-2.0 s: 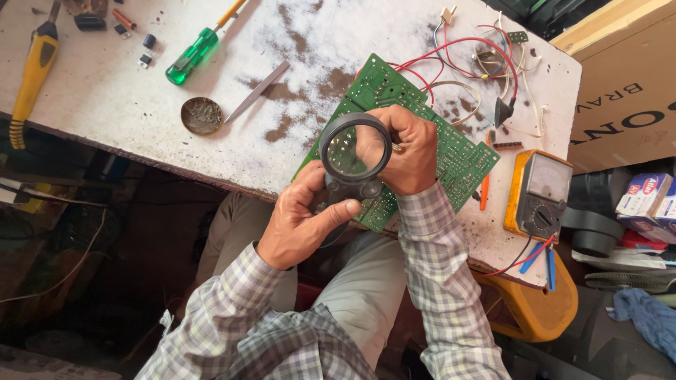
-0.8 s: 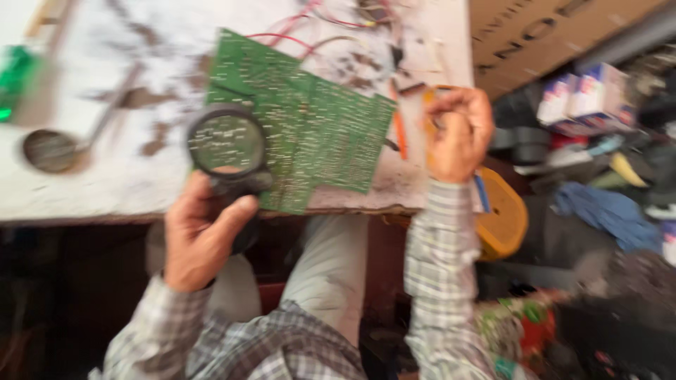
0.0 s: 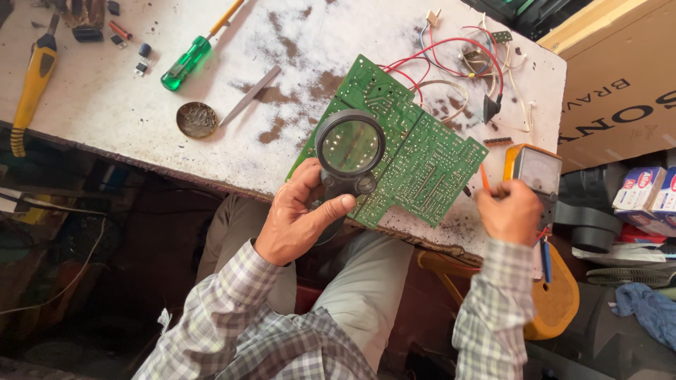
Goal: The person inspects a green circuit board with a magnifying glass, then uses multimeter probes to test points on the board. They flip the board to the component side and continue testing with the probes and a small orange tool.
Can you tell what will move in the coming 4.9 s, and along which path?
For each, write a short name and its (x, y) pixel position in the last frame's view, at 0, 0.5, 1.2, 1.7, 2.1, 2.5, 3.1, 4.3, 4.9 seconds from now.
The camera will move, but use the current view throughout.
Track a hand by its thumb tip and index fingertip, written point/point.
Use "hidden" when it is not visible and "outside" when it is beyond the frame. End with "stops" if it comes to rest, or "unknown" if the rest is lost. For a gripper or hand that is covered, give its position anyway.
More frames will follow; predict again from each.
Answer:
black magnifying glass: (343, 177) (349, 184) (353, 190) (346, 195) (341, 197) (318, 200) (214, 204) (219, 172) (231, 179)
orange toothbrush: (485, 179) (432, 166) (392, 142) (379, 143) (356, 179) (419, 172) (478, 191) (465, 179) (465, 179)
left hand: (352, 201)/(352, 176) (358, 207)/(358, 177) (362, 214)/(361, 188) (354, 219)/(352, 189) (349, 222)/(348, 195) (325, 223)/(328, 193) (223, 222)/(226, 215) (225, 180)/(189, 159) (317, 271)/(309, 276)
right hand: (483, 190)/(494, 192) (439, 181)/(445, 169) (385, 162)/(393, 165) (374, 178)/(383, 178) (367, 178)/(373, 180) (421, 188)/(424, 183) (477, 195)/(489, 189) (403, 259)/(397, 241) (403, 277)/(385, 272)

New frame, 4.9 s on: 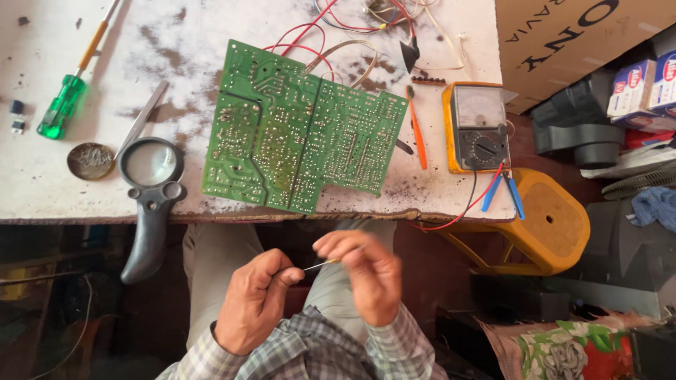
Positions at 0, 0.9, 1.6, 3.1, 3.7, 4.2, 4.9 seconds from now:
small yellow screwdriver: (322, 263) (442, 156) stops
red multimeter probe: hidden hidden hidden hidden hidden (462, 244) (360, 241)
black multimeter probe: hidden hidden hidden hidden hidden (410, 242) (335, 257)
left hand: (291, 267)/(285, 274) (242, 233)/(230, 229) (268, 248)/(260, 243) (290, 262)/(283, 252) (296, 245)/(287, 233) (358, 247)/(354, 204) (308, 280)/(324, 265)
right hand: (368, 250)/(350, 251) (441, 161)/(452, 153) (401, 239)/(397, 227) (405, 264)/(409, 270) (555, 320)/(543, 320) (448, 279)/(448, 262) (359, 280)/(343, 258)

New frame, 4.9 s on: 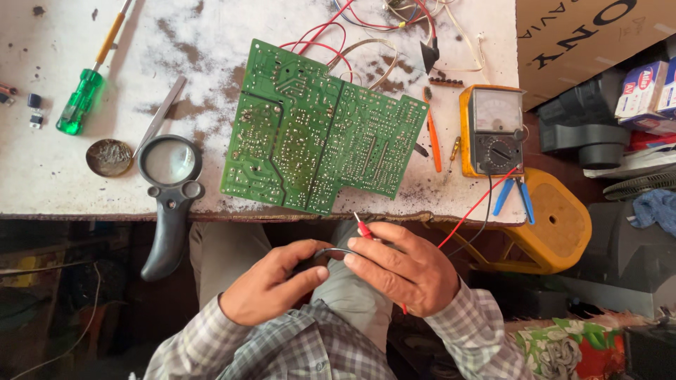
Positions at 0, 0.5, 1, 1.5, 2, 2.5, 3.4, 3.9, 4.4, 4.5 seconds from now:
red multimeter probe: (370, 236) (512, 136) (375, 95) (436, 132) (385, 172) (382, 177) (371, 172) (374, 172) (379, 169) (381, 165)
black multimeter probe: (343, 251) (274, 178) (310, 159) (324, 191) (325, 183) (327, 186) (320, 185) (324, 180) (329, 190) (333, 183)
left hand: (315, 273)/(332, 259) (284, 183)/(300, 154) (319, 155)/(317, 121) (333, 187)/(332, 171) (335, 176)/(332, 161) (336, 179)/(336, 164) (333, 175)/(330, 169) (333, 174)/(331, 169) (338, 176)/(341, 164) (341, 179)/(343, 165)
right hand: (368, 275)/(353, 254) (530, 155)/(522, 99) (356, 99)/(362, 80) (415, 150)/(406, 130) (374, 164)/(382, 160) (372, 165)/(380, 164) (360, 165)/(368, 159) (362, 163)/(372, 160) (368, 157)/(373, 154) (369, 157)/(373, 152)

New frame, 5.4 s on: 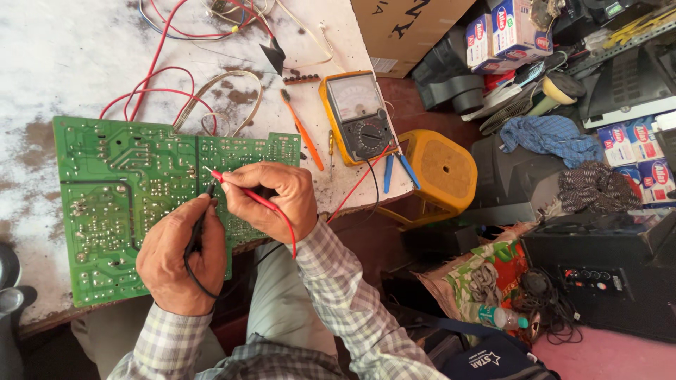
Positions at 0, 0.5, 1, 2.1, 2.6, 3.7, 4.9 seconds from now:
red multimeter probe: (245, 191) (263, 181) (251, 184) (247, 186) (257, 181) (257, 185) (266, 181)
right hand: (228, 185)/(229, 177) (247, 176)/(252, 173) (234, 179)/(236, 168) (229, 181)/(230, 172) (240, 172)/(244, 169) (240, 179)/(243, 172) (251, 176)/(255, 172)

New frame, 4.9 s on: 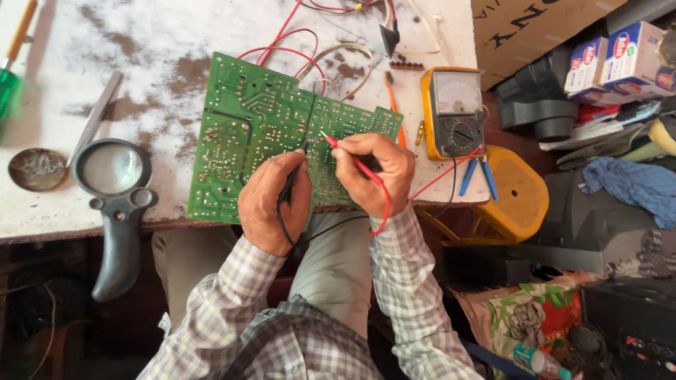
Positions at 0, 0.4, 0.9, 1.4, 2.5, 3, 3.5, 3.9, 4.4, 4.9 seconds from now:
red multimeter probe: (353, 159) (346, 155) (339, 159) (339, 157) (377, 189) (406, 185) (397, 180) stops
black multimeter probe: (292, 174) (293, 175) (289, 175) (289, 174) (292, 189) (250, 220) (205, 214) (208, 213) (206, 214) (212, 218)
left hand: (301, 168)/(299, 154) (303, 165)/(300, 152) (299, 164)/(297, 153) (299, 164)/(296, 155) (304, 183)/(304, 169) (263, 207)/(258, 196) (217, 199)/(205, 192) (220, 201)/(207, 194) (218, 204)/(207, 196) (224, 211)/(212, 204)
right hand: (340, 151)/(345, 148) (329, 148)/(334, 141) (326, 152)/(329, 145) (325, 151)/(328, 144) (368, 175)/(367, 166) (393, 172)/(397, 164) (378, 172)/(389, 157) (378, 172)/(387, 158) (379, 170)/(389, 156) (383, 168)/(392, 155)

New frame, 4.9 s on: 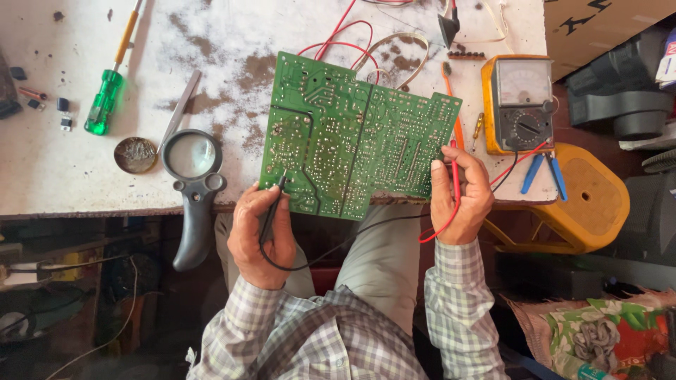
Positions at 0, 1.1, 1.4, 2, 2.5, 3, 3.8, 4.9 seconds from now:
red multimeter probe: (455, 173) (470, 169) (464, 188) (463, 188) (427, 192) (404, 195) (413, 195) (401, 180)
black multimeter probe: (272, 206) (296, 228) (295, 225) (289, 225) (294, 225) (328, 199) (335, 199) (341, 200)
left hand: (282, 199)/(273, 192) (307, 218)/(300, 208) (305, 220)/(298, 210) (299, 217)/(290, 209) (305, 216)/(299, 207) (337, 192)/(334, 180) (347, 187)/(345, 176) (355, 189)/(353, 176)
right hand: (437, 164)/(447, 150) (464, 166)/(464, 155) (462, 183)/(464, 167) (441, 177)/(455, 160) (422, 187)/(429, 171) (395, 186)/(399, 182) (402, 183)/(411, 183) (389, 171)/(396, 170)

